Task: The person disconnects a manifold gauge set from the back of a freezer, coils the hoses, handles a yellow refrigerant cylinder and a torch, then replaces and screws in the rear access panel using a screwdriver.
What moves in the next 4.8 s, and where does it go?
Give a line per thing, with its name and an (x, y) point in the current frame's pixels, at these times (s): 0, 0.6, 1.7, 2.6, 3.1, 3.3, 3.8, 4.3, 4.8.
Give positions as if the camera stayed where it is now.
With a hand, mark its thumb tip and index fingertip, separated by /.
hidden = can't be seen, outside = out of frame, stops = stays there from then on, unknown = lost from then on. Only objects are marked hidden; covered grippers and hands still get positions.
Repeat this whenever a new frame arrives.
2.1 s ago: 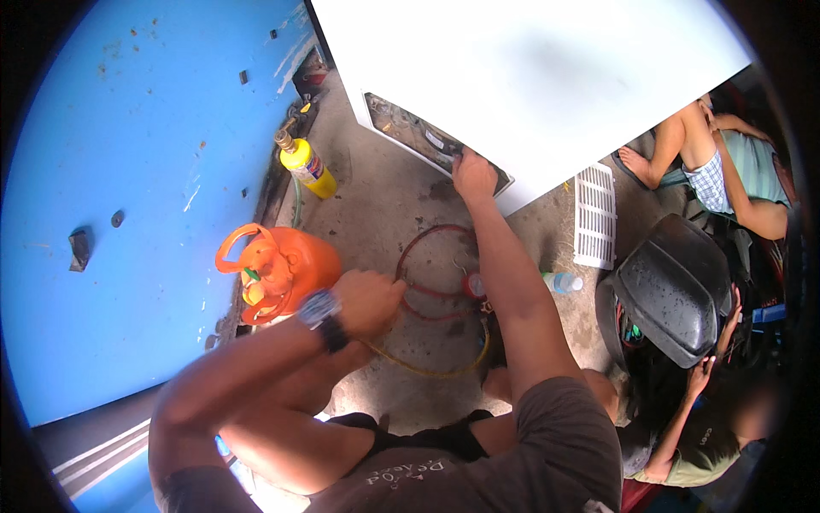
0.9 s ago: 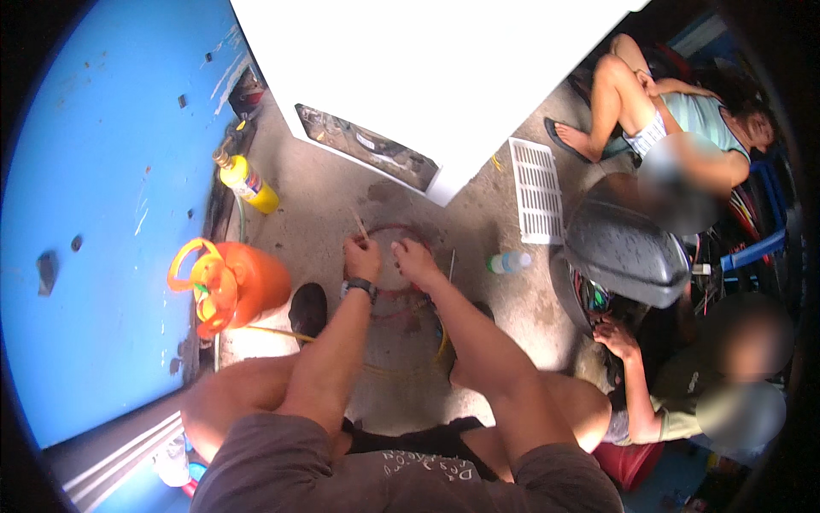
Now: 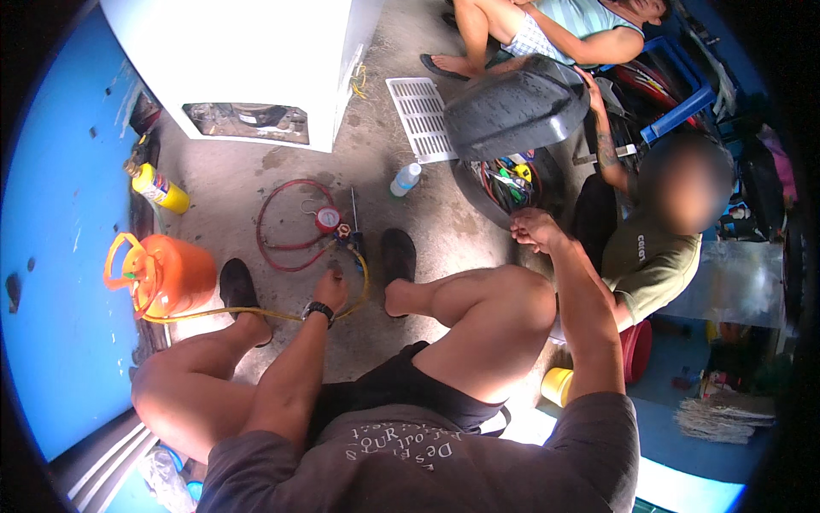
manifold gauge with red and yellow hoses: (331, 222) (331, 222) (313, 226) (194, 127) (207, 120) (231, 112) (278, 49) (271, 74) (268, 87)
left hand: (343, 279)/(339, 274) (336, 254)/(334, 254) (285, 263)/(297, 260) (144, 145)/(174, 127) (156, 134)/(195, 120) (194, 152)/(205, 130) (150, 265)/(147, 261) (142, 272)/(148, 272) (143, 279)/(143, 272)
right hand: (516, 219)/(512, 218) (494, 215)/(492, 205) (328, 251)/(328, 242) (241, 151)/(240, 167) (252, 146)/(249, 153) (255, 161)/(253, 145) (281, 113)/(288, 99) (287, 132)/(293, 120) (287, 139)/(292, 126)

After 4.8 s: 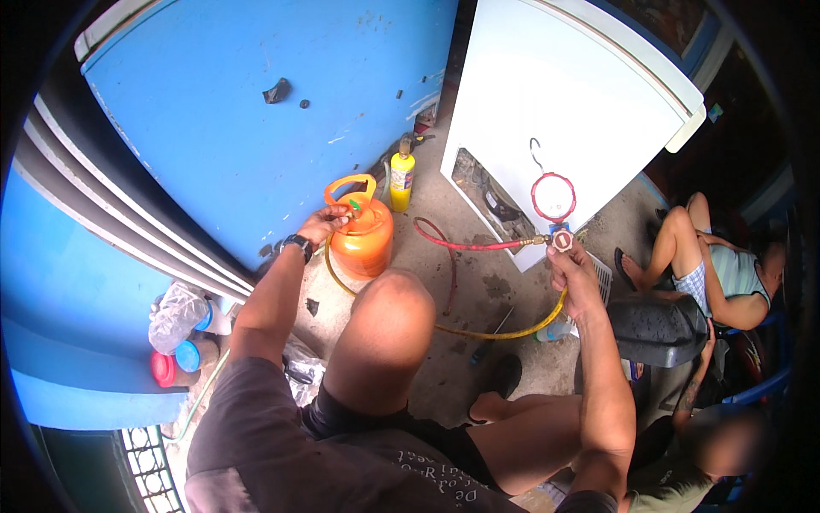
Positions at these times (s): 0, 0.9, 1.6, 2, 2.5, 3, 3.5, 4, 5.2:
manifold gauge with red and yellow hoses: (556, 209) (549, 209) (537, 212) (538, 212) (537, 211) (531, 209) (533, 210) (540, 200) (402, 63)
left hand: (346, 217)/(347, 212) (346, 208)/(349, 214) (354, 215)/(353, 215) (353, 216)/(352, 213) (353, 212)/(353, 215) (348, 214)/(346, 211) (347, 216)/(347, 212) (349, 215)/(347, 216) (464, 82)/(463, 86)
right hand: (550, 249)/(552, 243) (545, 250)/(548, 242) (538, 254)/(541, 238) (538, 255)/(539, 238) (538, 253)/(541, 244) (534, 250)/(536, 242) (535, 252)/(536, 238) (541, 243)/(541, 230) (491, 270)/(494, 267)

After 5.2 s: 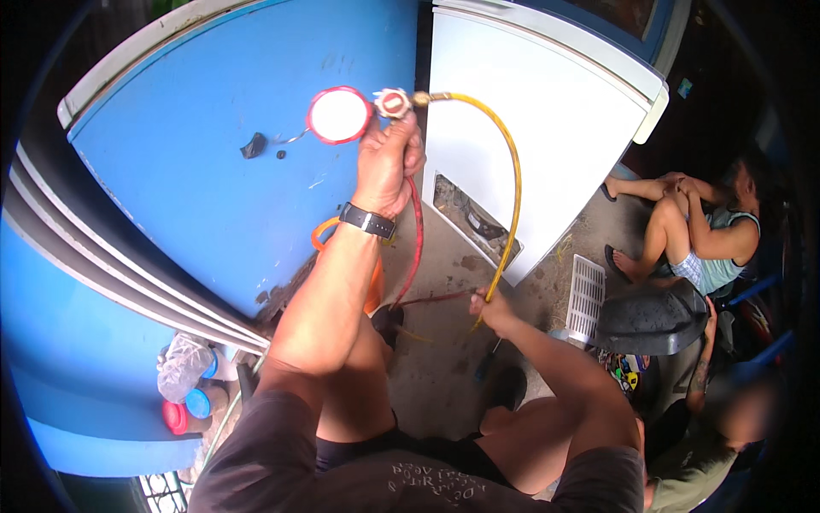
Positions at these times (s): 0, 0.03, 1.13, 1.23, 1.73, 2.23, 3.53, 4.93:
manifold gauge with red and yellow hoses: (359, 112) (350, 110) (431, 156) (425, 150) (433, 165) (413, 146) (426, 167) (373, 170)
left hand: (418, 120)/(418, 124) (411, 115)/(413, 119) (449, 208)/(451, 193) (452, 195)/(441, 195) (464, 193)/(455, 198) (461, 161)/(454, 175) (442, 198)/(445, 204) (417, 150)/(417, 166)
right hand: (478, 291)/(481, 288) (474, 296)/(479, 292) (535, 236)/(539, 226) (548, 226)/(552, 225) (550, 186)/(534, 201) (513, 216)/(506, 215) (522, 241)/(536, 197) (520, 232)/(544, 212)

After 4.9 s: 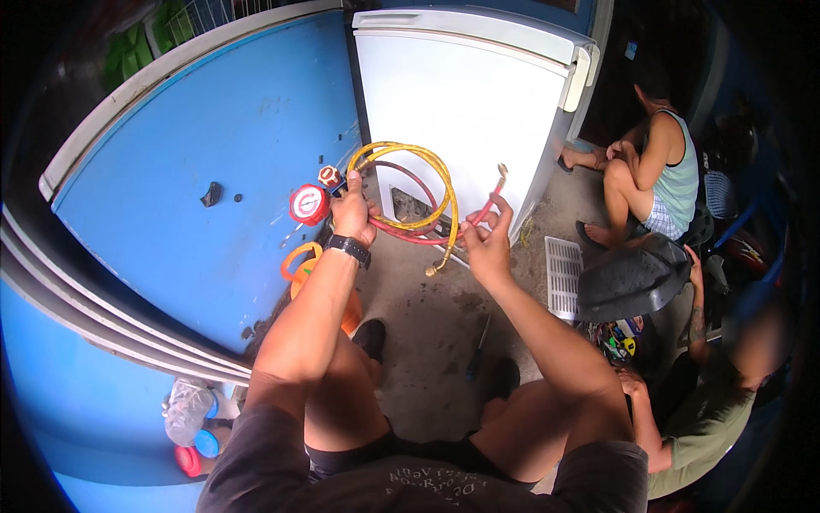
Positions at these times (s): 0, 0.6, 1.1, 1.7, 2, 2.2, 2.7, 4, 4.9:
manifold gauge with red and yellow hoses: (320, 195) (382, 178) (375, 172) (508, 228) (608, 273) (629, 304) (671, 369) (622, 342) (622, 342)
yellow gas cylinder: (345, 227) (345, 227) (345, 227) (345, 227) (345, 227) (345, 227) (345, 227) (354, 225) (460, 256)
brass torch head with black grip: hidden hidden hidden (348, 198) (348, 198) (348, 198) (348, 198) (349, 197) (420, 196)
left hand: (357, 169)/(361, 184) (434, 193)/(426, 199) (417, 182)/(423, 198) (453, 289)/(460, 262) (430, 267)/(436, 261) (408, 261)/(412, 256) (360, 274)/(363, 260) (351, 212)/(340, 203) (433, 181)/(408, 192)
right hand: (468, 225)/(489, 200) (467, 230)/(484, 224) (489, 220)/(502, 199) (624, 220)/(626, 200) (698, 299)/(704, 286) (704, 338)/(709, 330) (692, 360)/(701, 344) (500, 351)/(489, 325) (445, 303)/(465, 238)

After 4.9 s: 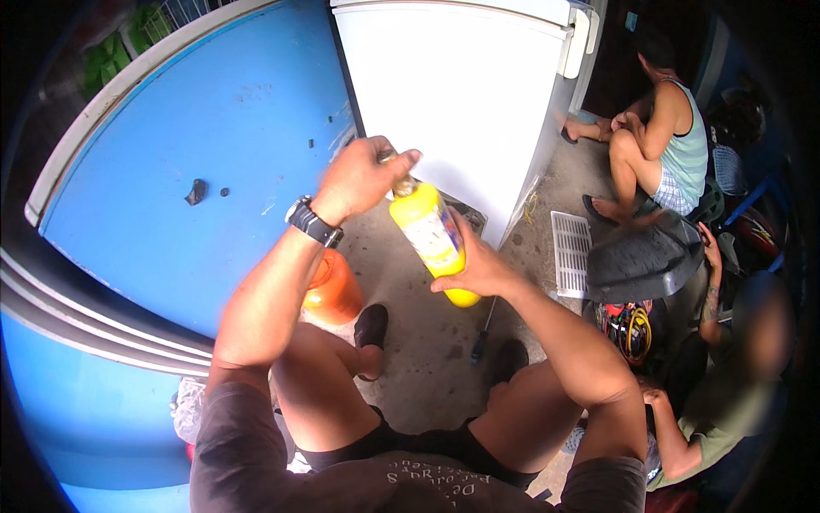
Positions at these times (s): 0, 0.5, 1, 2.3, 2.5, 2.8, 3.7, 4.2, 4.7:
yellow gas cylinder: (433, 241) (453, 268) (441, 233) (415, 191) (423, 205) (425, 212) (434, 215) (576, 274) (624, 354)
brass torch head with black grip: (398, 174) (406, 182) (392, 225) (374, 221) (376, 221) (376, 229) (384, 228) (382, 231) (375, 233)
left hand: (412, 158)/(388, 171) (426, 188)/(432, 200) (406, 167)/(412, 185) (340, 156)/(360, 163) (345, 156)/(364, 165) (346, 159)/(363, 170) (348, 161)/(362, 174) (346, 162)/(362, 181) (332, 167)/(350, 182)
right hand: (437, 288)/(456, 216) (468, 303)/(452, 254) (462, 256)/(475, 216) (517, 214)/(513, 186) (512, 208)/(487, 216) (505, 214)/(478, 229) (501, 217)/(485, 227) (632, 297)/(624, 289) (639, 381)/(628, 374)

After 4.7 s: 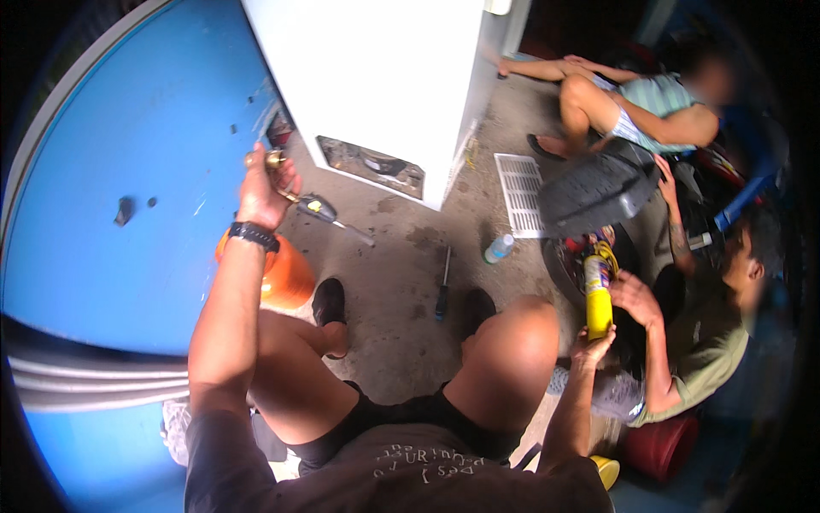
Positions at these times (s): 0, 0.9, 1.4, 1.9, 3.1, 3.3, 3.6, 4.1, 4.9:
yellow gas cylinder: (597, 295) (619, 282) stops
brass torch head with black grip: (311, 205) (374, 175) (395, 172) (414, 187) (445, 154) (434, 156) (444, 154) (441, 151) (513, 154)
left hand: (259, 144)/(280, 156) (317, 119)/(340, 128) (368, 135)/(380, 140) (407, 169)/(399, 145) (430, 203)/(402, 168) (443, 217)/(433, 207) (446, 209)/(433, 198) (447, 215)/(439, 217) (350, 199)/(333, 175)
right hand: (616, 322)/(604, 315) (417, 216)/(424, 167) (411, 203)/(409, 184) (425, 225)/(407, 195) (425, 174)/(426, 156) (418, 175)/(417, 158) (421, 169)/(425, 153) (421, 166)/(425, 152) (502, 179)/(503, 164)

